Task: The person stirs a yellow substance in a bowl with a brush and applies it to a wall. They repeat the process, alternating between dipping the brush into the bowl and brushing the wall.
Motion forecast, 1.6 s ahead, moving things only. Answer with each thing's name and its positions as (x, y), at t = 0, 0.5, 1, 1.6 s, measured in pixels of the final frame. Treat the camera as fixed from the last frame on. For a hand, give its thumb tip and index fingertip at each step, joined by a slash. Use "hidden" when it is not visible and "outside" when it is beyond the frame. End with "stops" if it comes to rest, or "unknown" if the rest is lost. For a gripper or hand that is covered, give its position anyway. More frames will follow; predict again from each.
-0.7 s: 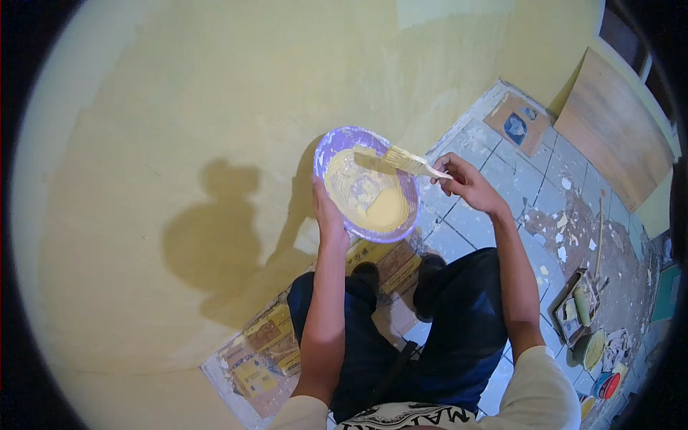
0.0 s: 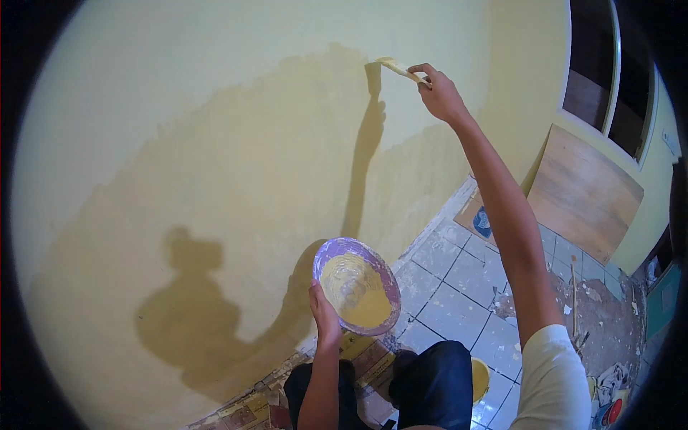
paintbrush with pale handle: (402, 70) (395, 163) (393, 58) (390, 149)
right hand: (422, 84)/(414, 70) (413, 165)/(404, 156) (407, 72)/(399, 60) (402, 155)/(395, 146)

